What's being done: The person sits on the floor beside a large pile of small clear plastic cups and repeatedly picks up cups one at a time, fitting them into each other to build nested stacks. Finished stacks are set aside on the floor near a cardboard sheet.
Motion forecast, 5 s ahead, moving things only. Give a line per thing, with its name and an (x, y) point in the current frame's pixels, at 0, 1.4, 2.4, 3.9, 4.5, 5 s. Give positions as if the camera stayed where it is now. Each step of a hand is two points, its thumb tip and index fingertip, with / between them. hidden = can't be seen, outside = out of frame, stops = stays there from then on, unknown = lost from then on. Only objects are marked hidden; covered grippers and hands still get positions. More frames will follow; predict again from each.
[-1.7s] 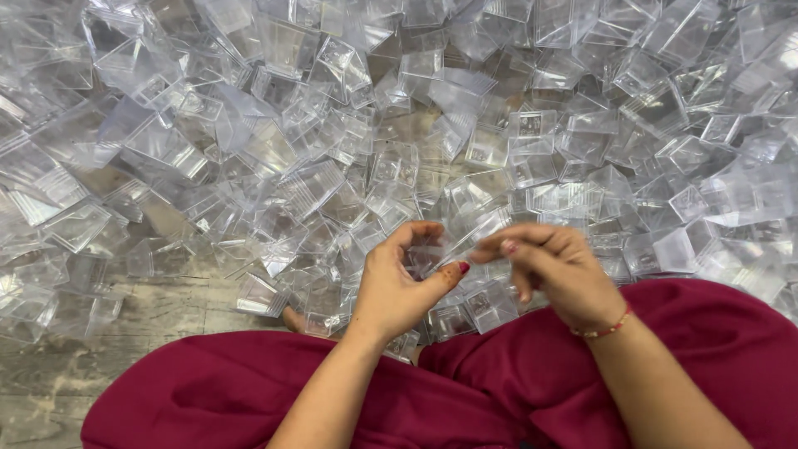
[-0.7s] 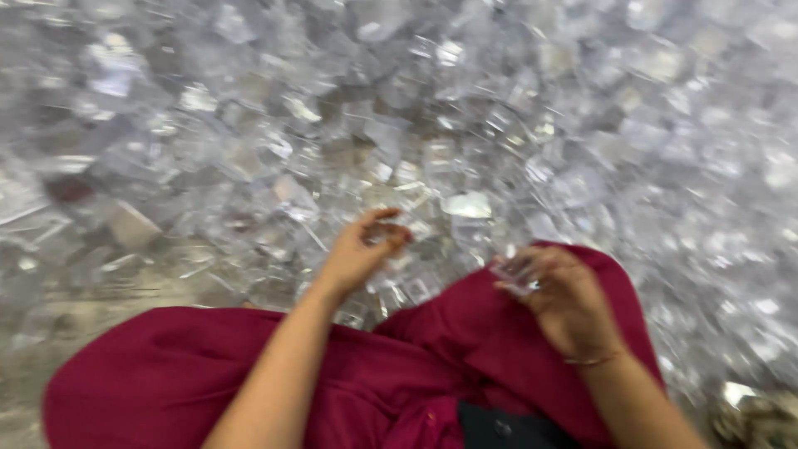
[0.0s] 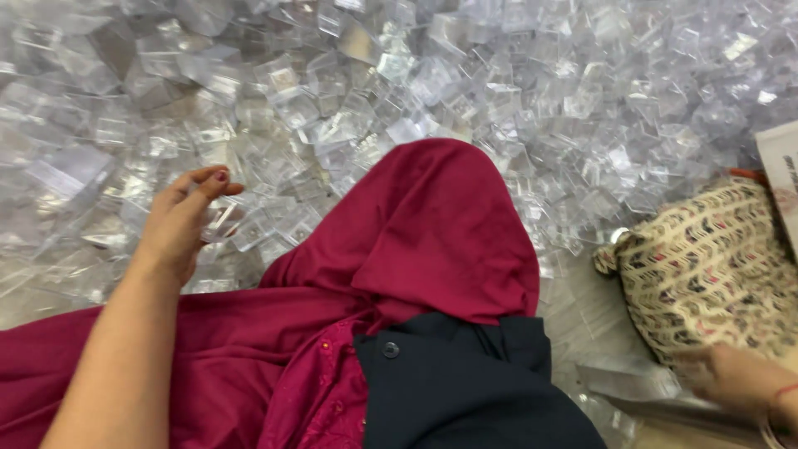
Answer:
stack of clear plastic cups: (219, 222) (216, 219) (255, 219) (244, 213) (273, 222) (272, 208)
clear plastic cup: hidden hidden hidden (283, 165) (343, 172) (343, 175)
left hand: (218, 178)/(225, 171) (185, 188)/(203, 182) (228, 196)/(239, 173) (202, 190)/(233, 164) (279, 201)/(284, 189) (275, 209)/(284, 203)
right hand: (682, 382)/(663, 353) (292, 194)/(295, 180) (297, 178)/(282, 154) (285, 185)/(280, 158) (377, 173)/(374, 155) (353, 181)/(354, 163)

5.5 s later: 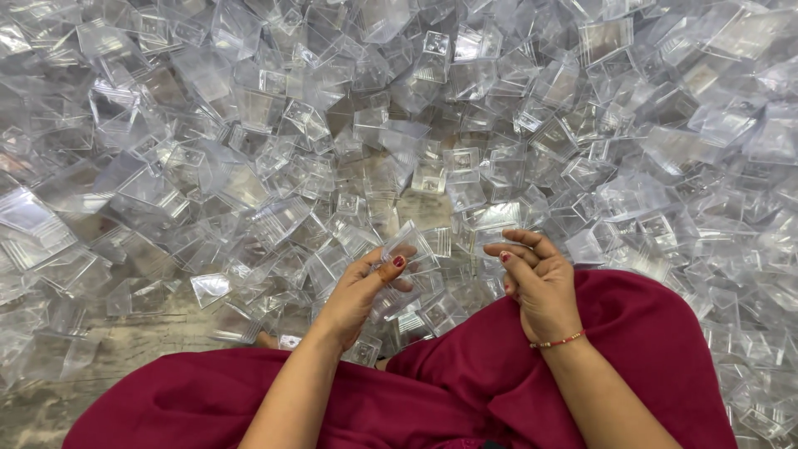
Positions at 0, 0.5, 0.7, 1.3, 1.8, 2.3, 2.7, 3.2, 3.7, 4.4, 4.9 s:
stack of clear plastic cups: (407, 262) (399, 261) (414, 267) (380, 244) (386, 236) (410, 258) (430, 268) (418, 299) (409, 327) (363, 307) (363, 288)
clear plastic cup: (489, 249) (474, 243) (441, 262) (442, 254) (439, 247) (441, 252) (448, 257) (669, 343) outside outside hidden
left hand: (401, 262)/(413, 253) (410, 264)/(420, 247) (425, 274)/(426, 256) (380, 237)/(391, 225) (386, 240)/(396, 229) (420, 262)/(427, 243) (432, 277)/(451, 265) (420, 268)/(439, 249) (411, 319)/(438, 285) (367, 290)/(392, 263) (352, 244)/(381, 246)
right hand: (506, 255)/(506, 237) (498, 248)/(493, 243) (461, 277)/(452, 267) (463, 255)/(466, 253) (471, 247)/(462, 244) (479, 259)/(457, 255) (466, 281)/(441, 273) (723, 360)/(708, 336) outside outside (666, 413)/(682, 373)

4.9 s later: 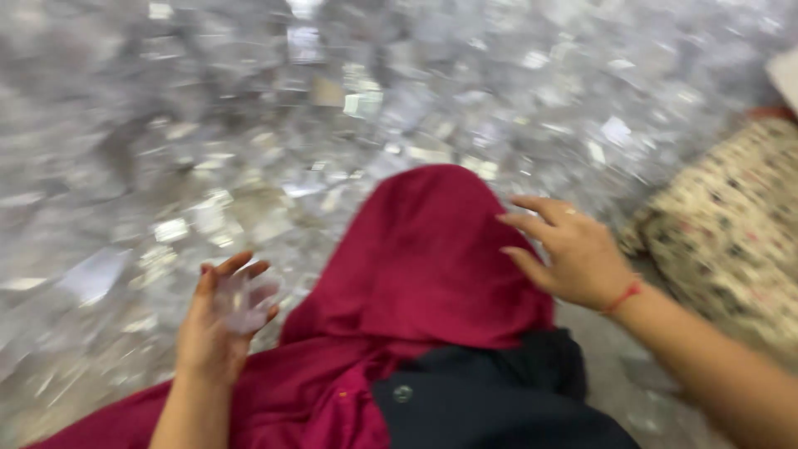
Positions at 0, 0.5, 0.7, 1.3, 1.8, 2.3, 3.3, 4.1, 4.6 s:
stack of clear plastic cups: (243, 302) (187, 304) (241, 295) (270, 299) (277, 301) (280, 303) (244, 272) (282, 280) (274, 282)
clear plastic cup: hidden hidden (312, 256) (282, 283) (287, 289) (289, 290) hidden hidden hidden
clear plastic cup: hidden (272, 227) (272, 227) (272, 227) (272, 227) (272, 227) (262, 212) (283, 275) (282, 250)
left hand: (204, 267)/(245, 257) (176, 291)/(163, 275) (208, 275)/(230, 260) (233, 276)/(265, 253) (245, 286)/(272, 255) (253, 284)/(276, 258) (233, 252)/(235, 249) (307, 281)/(287, 254) (283, 275)/(273, 251)
right hand: (511, 256)/(506, 221) (309, 267)/(316, 242) (321, 243)/(321, 237) (309, 277)/(289, 280) (312, 276)/(299, 282) (312, 279)/(300, 282) (278, 249)/(259, 220) (322, 273)/(304, 273) (326, 246)/(309, 247)

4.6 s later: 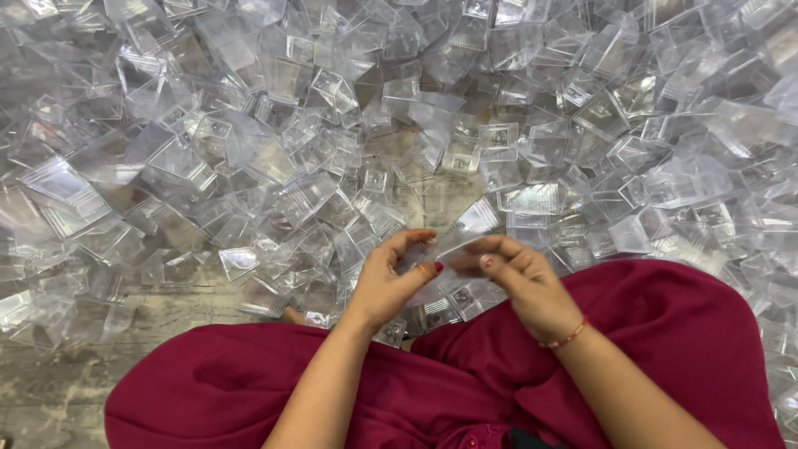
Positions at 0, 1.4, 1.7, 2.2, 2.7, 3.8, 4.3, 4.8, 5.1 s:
stack of clear plastic cups: (421, 266) (426, 266) (426, 267) (431, 269) (412, 273) (412, 253) (420, 254) (428, 276) (338, 323)
clear plastic cup: hidden hidden hidden hidden hidden (456, 219) (433, 243) hidden hidden
left hand: (436, 266)/(433, 235) (457, 278)/(440, 231) (454, 283)/(447, 228) (454, 288)/(454, 236) (394, 237)/(415, 233) (434, 249)/(410, 207) (449, 274)/(426, 202) (450, 296)/(448, 247) (285, 310)/(318, 275)
right hand: (485, 260)/(468, 250) (482, 274)/(470, 264) (488, 275)/(481, 265) (526, 255)/(481, 251) (501, 240)/(513, 223) (480, 216)/(487, 205) (473, 257)/(452, 253) (460, 287)/(436, 280) (522, 216)/(500, 202)

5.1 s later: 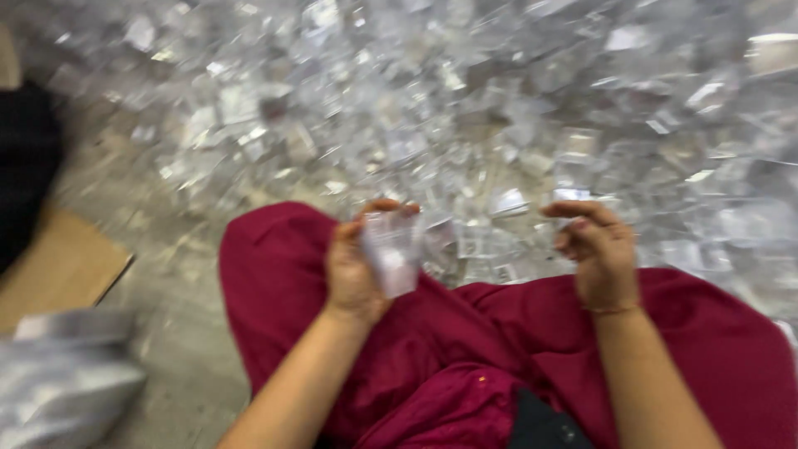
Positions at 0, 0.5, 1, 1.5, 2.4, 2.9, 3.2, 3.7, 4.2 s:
stack of clear plastic cups: (391, 252) (147, 320) hidden hidden hidden hidden hidden hidden hidden
short stack of clear plastic cups: hidden hidden hidden (440, 227) (468, 218) (459, 225) (457, 218) (459, 233) (452, 228)
clear plastic cup: hidden hidden hidden hidden (486, 222) (494, 225) (512, 221) (480, 244) (475, 235)
left hand: (357, 224)/(389, 209) (192, 330)/(178, 311) (207, 298)/(187, 269) (461, 199)/(458, 182) (479, 245)/(473, 185) (458, 221)/(464, 207) (450, 219)/(454, 191) (470, 247)/(478, 220) (464, 240)/(467, 210)
right hand: (579, 223)/(562, 207) (531, 232)/(525, 222) (577, 216)/(572, 209) (486, 284)/(482, 254) (507, 238)/(493, 224) (517, 230)/(507, 220) (539, 222)/(530, 213) (496, 248)/(481, 236) (490, 247)/(479, 238)

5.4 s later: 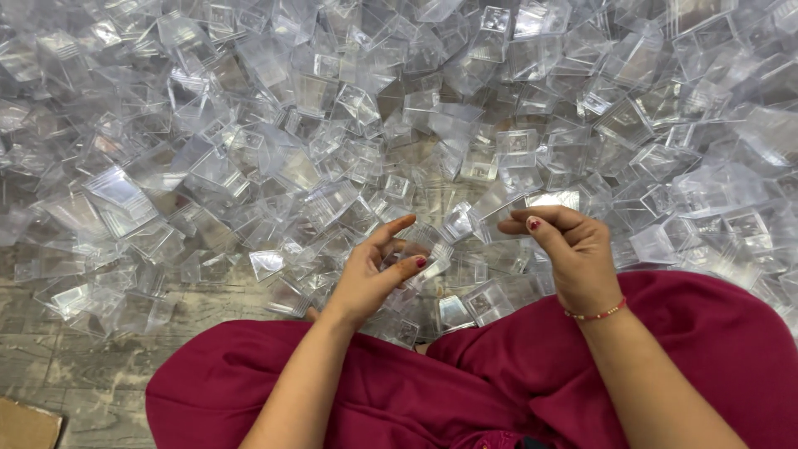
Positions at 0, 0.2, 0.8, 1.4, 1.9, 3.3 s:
short stack of clear plastic cups: (414, 253) (419, 255) (412, 258) (390, 280) (390, 271) (380, 244)
clear plastic cup: (496, 215) (511, 256) (485, 312) (485, 312) hidden hidden
left hand: (419, 263)/(414, 222) (412, 264)/(417, 226) (428, 273)/(414, 226) (383, 253)/(405, 220) (370, 237)/(402, 217) (385, 216)/(399, 202)
right hand: (529, 223)/(514, 218) (521, 224)/(511, 226) (462, 277)/(449, 269) (517, 236)/(506, 237) (471, 240)/(470, 239) outside

